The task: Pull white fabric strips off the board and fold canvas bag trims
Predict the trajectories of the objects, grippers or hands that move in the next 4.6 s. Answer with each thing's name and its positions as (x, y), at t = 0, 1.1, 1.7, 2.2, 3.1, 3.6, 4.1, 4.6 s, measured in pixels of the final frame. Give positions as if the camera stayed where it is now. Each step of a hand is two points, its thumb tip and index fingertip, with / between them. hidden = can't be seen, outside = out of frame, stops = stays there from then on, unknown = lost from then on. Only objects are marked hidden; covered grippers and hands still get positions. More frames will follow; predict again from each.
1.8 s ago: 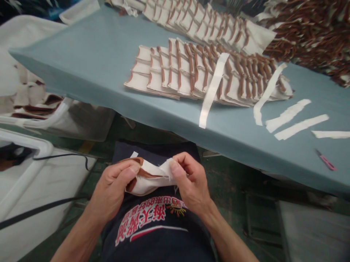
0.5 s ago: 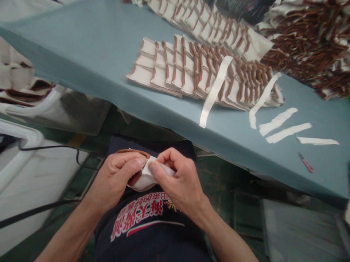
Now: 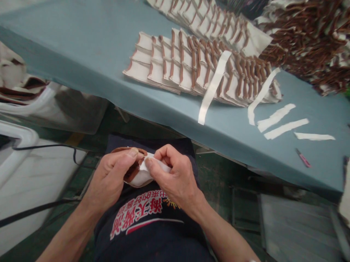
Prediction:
cream canvas piece with brown trim and white strip: (140, 169) (137, 167) (137, 170) (147, 189) (157, 181) (160, 183) (165, 186) (164, 185)
right hand: (146, 161)/(156, 166) (144, 165)/(154, 170) (141, 170)/(153, 176) (146, 161)/(141, 159) (149, 158)/(143, 168) (160, 160)/(160, 171) (156, 169)/(155, 172) (169, 158)/(172, 175)

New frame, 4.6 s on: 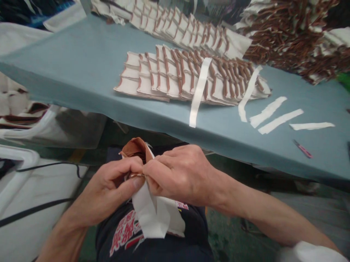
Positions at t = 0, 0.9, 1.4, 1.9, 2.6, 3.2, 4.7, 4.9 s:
cream canvas piece with brown trim and white strip: (151, 191) (154, 191) (155, 195) (151, 200) (152, 197) (146, 203) (168, 179) (168, 183)
left hand: (145, 175)/(142, 188) (148, 167)/(138, 179) (149, 181)/(144, 190) (139, 182)/(131, 206) (140, 189)/(131, 204) (139, 195)/(132, 216) (232, 222)/(217, 221) (234, 229)/(219, 227)
right hand: (153, 164)/(158, 181) (153, 167)/(154, 169) (147, 184)/(149, 175) (149, 192)/(156, 190) (135, 188)/(161, 189) (139, 192)/(152, 198) (156, 164)/(175, 173) (158, 172)/(174, 175)

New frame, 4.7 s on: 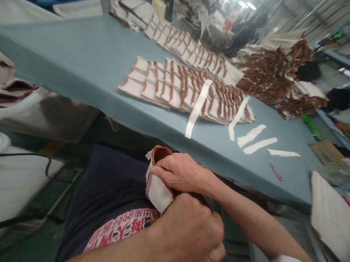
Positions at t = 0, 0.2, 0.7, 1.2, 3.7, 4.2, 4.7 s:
cream canvas piece with brown trim and white strip: (160, 186) (160, 190) (165, 191) (165, 194) outside hidden hidden
left hand: (217, 237)/(204, 236) (219, 245)/(204, 242) (214, 241)/(205, 242) (225, 250)/(211, 243) (80, 121)/(84, 124) (145, 125)/(143, 128) (128, 77)/(129, 81)
right hand: (150, 169)/(168, 180) (151, 177)/(167, 182) (159, 171)/(173, 175) (160, 172)/(170, 178) unknown

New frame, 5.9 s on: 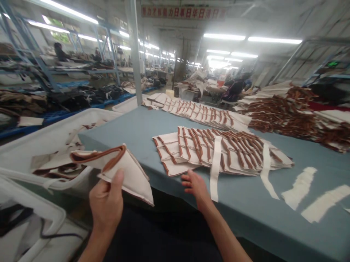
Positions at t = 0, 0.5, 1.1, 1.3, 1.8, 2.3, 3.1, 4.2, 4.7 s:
cream canvas piece with brown trim: (120, 171) (175, 231) outside outside (170, 261) outside outside outside outside
left hand: (126, 174)/(125, 173) (166, 244)/(165, 227) (171, 253)/(172, 245) (172, 254)/(177, 255) outside outside outside outside outside
right hand: (182, 172)/(183, 174) (195, 238)/(186, 227) outside outside outside outside outside outside outside

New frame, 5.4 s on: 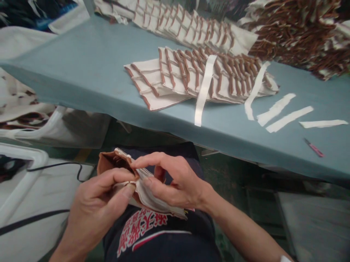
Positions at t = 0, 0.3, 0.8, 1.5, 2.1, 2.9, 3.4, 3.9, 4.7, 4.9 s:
cream canvas piece with brown trim: (137, 183) (138, 187) (137, 187) (129, 170) (136, 169) (154, 158) (164, 152) (173, 147) (184, 143) (187, 143)
left hand: (131, 183)/(137, 189) (129, 185)/(136, 191) (135, 186)/(138, 196) (129, 167)/(130, 184) (140, 170)/(142, 182) unknown
right hand: (144, 182)/(134, 171) (138, 180)/(133, 184) (143, 177)/(148, 185) (132, 168)/(142, 167) (141, 178)/(153, 183) (163, 168)/(172, 176) unknown

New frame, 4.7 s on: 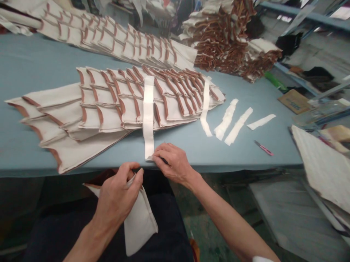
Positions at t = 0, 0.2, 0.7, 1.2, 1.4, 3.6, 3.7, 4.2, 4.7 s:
cream canvas piece with brown trim: (131, 211) (138, 207) (140, 205) (136, 213) (128, 215) (139, 254) outside hidden hidden
white fabric strip: (148, 118) (148, 118) (149, 119) (147, 118) (147, 118) (54, 197) (100, 233) outside hidden
left hand: (138, 171)/(138, 169) (142, 169)/(141, 162) (147, 170)/(149, 164) (147, 169)/(146, 154) (150, 167)/(148, 156) (134, 179)/(155, 158) (121, 211)/(148, 166) unknown
right hand: (152, 157)/(152, 162) (153, 156)/(153, 161) (155, 153)/(154, 157) (155, 150)/(155, 152) (157, 148)/(156, 150) unknown

